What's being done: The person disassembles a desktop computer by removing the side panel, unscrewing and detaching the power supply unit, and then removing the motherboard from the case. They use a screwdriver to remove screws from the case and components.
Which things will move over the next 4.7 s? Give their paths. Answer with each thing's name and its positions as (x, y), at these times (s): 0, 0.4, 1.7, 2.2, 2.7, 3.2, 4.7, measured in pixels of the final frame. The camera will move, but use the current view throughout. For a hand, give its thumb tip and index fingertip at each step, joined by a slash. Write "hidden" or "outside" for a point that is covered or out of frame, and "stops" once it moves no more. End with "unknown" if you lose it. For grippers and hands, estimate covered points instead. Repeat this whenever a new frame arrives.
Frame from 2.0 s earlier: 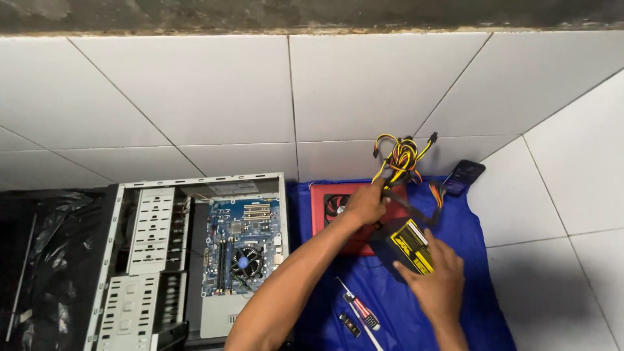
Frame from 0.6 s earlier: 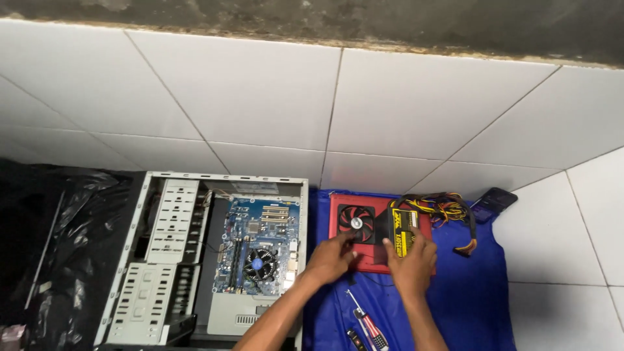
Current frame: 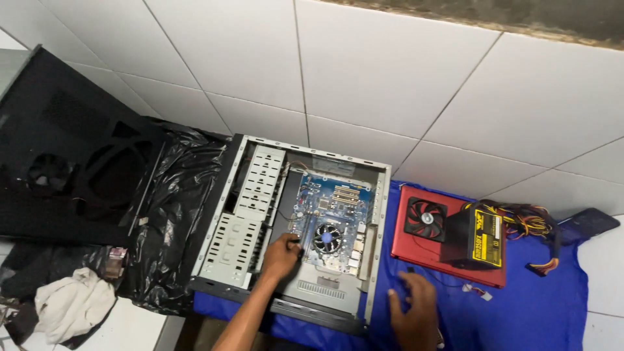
bundle of thin front-panel wires: (300, 171) (300, 171) (305, 187) (309, 182) (305, 184) (304, 196) (299, 200)
left hand: (297, 247)/(298, 238) (289, 252)/(298, 246) (297, 219)/(313, 214) (310, 208)/(314, 207) (312, 209)/(309, 200) (299, 226)/(290, 214) (289, 245)/(282, 239)
right hand: (393, 292)/(400, 274) (351, 305)/(362, 282) (355, 304)/(359, 282) (359, 303)/(355, 281) (364, 304)/(360, 287) (359, 305)/(361, 286) (426, 349)/(432, 337)

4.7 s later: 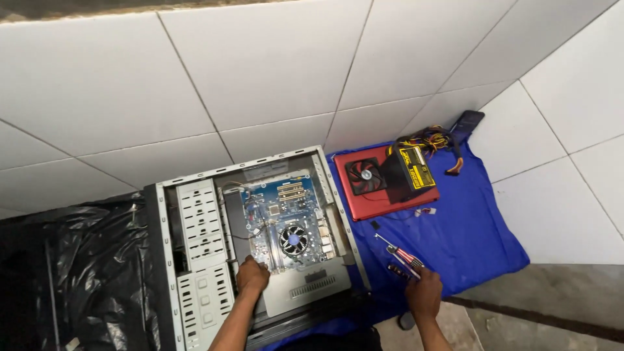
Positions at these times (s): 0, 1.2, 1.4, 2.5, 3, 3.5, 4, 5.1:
red and white screwdriver: (407, 258) (282, 179) (267, 177) (264, 175) (255, 173) (248, 172) (256, 174) (263, 178)
left hand: (263, 266)/(253, 264) (263, 246)/(247, 237) (265, 246)/(245, 234) (273, 246)/(246, 235) (271, 245)/(245, 235) (273, 247)/(245, 236) (272, 240)/(263, 240) (265, 189)/(267, 173)
right hand: (416, 279)/(416, 267) (283, 184)/(290, 169) (269, 181)/(272, 166) (265, 178)/(271, 165) (252, 178)/(262, 166) (256, 171)/(254, 169) (259, 175)/(266, 175) (266, 184)/(262, 177)

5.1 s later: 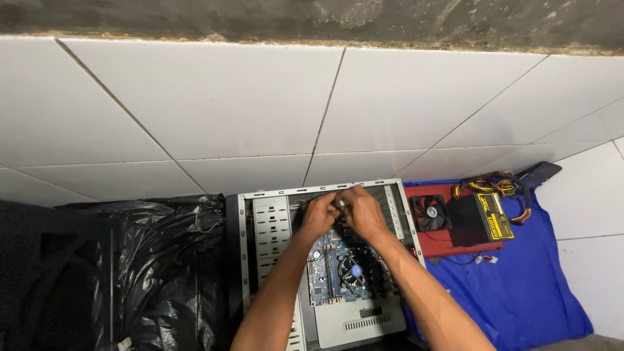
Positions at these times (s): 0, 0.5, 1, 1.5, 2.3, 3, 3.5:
red and white screwdriver: (340, 204) (339, 200) (340, 201) (341, 204) (342, 205) (392, 272) (416, 297)
left hand: (338, 215)/(342, 198) (333, 210)/(341, 196) (332, 211)/(340, 197) (338, 213)/(341, 207) (316, 259)/(309, 243) (306, 230)/(310, 226) (303, 241)/(306, 233)
right hand: (342, 210)/(339, 203) (334, 204)/(344, 201) (336, 212)/(343, 196) (345, 221)/(341, 209) (346, 218)/(340, 218) (397, 276)/(391, 269) (428, 295)/(431, 287)

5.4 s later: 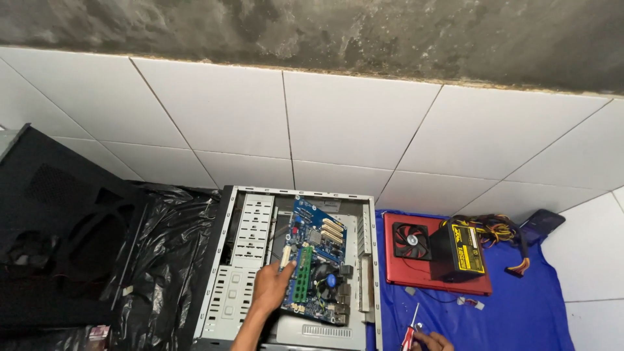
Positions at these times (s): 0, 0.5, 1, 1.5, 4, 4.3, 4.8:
blue motherboard with CPU cooler: (317, 263) (324, 279) (337, 283) (442, 280) (434, 201) stops
left hand: (294, 264)/(282, 260) (274, 289)/(270, 307) (286, 305)/(279, 292) (320, 302)/(328, 293) unknown
right hand: (416, 342)/(416, 331) (391, 296)/(374, 282) (383, 325)/(382, 307) (480, 313)/(479, 295) (461, 193)/(457, 187) (459, 191)/(461, 181) (460, 195)/(465, 187)

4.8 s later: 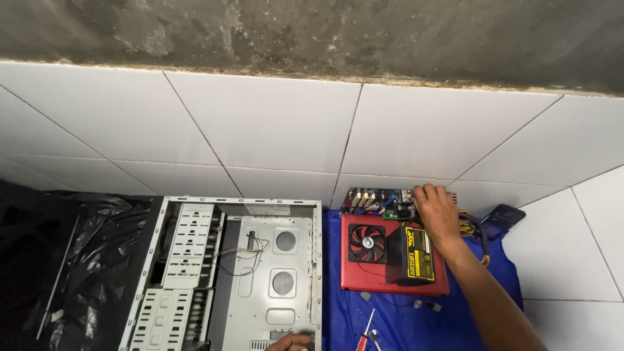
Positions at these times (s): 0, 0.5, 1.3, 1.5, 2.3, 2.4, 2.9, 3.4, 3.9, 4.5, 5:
red and white screwdriver: (364, 338) (364, 338) (364, 338) (364, 338) (364, 338) (364, 338) (364, 338) outside outside outside outside
right hand: (414, 201)/(419, 192) (414, 207)/(417, 188) (320, 348)/(341, 312) (320, 348)/(339, 315) outside outside/(197, 350) outside outside/(384, 348) outside outside outside

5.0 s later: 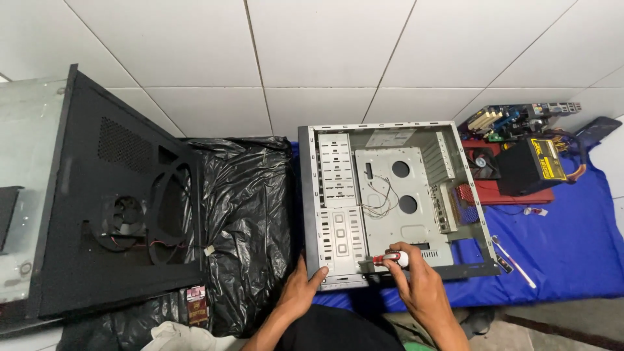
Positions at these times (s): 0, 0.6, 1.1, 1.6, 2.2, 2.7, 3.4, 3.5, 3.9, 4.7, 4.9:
red and white screwdriver: (389, 258) (372, 262) (367, 259) (367, 258) (371, 257) (369, 259) (370, 259) (371, 261) (375, 262) (373, 251) (374, 251)
left hand: (324, 267)/(300, 251) (324, 267)/(299, 252) (355, 264)/(368, 246) (363, 269)/(370, 263) (366, 268)/(374, 260) (367, 269)/(370, 263) (368, 270)/(372, 263) (368, 272)/(372, 261) (370, 272)/(379, 257) (367, 263)/(377, 248) (366, 264)/(374, 251)
right hand: (388, 266)/(394, 251) (368, 268)/(371, 251) (367, 269)/(367, 244) (371, 269)/(369, 247) (375, 265)/(369, 247) (372, 265)/(368, 247) (374, 270)/(370, 253) (383, 273)/(368, 254) (372, 262)/(376, 250) (376, 259)/(372, 239) (368, 261)/(372, 240)

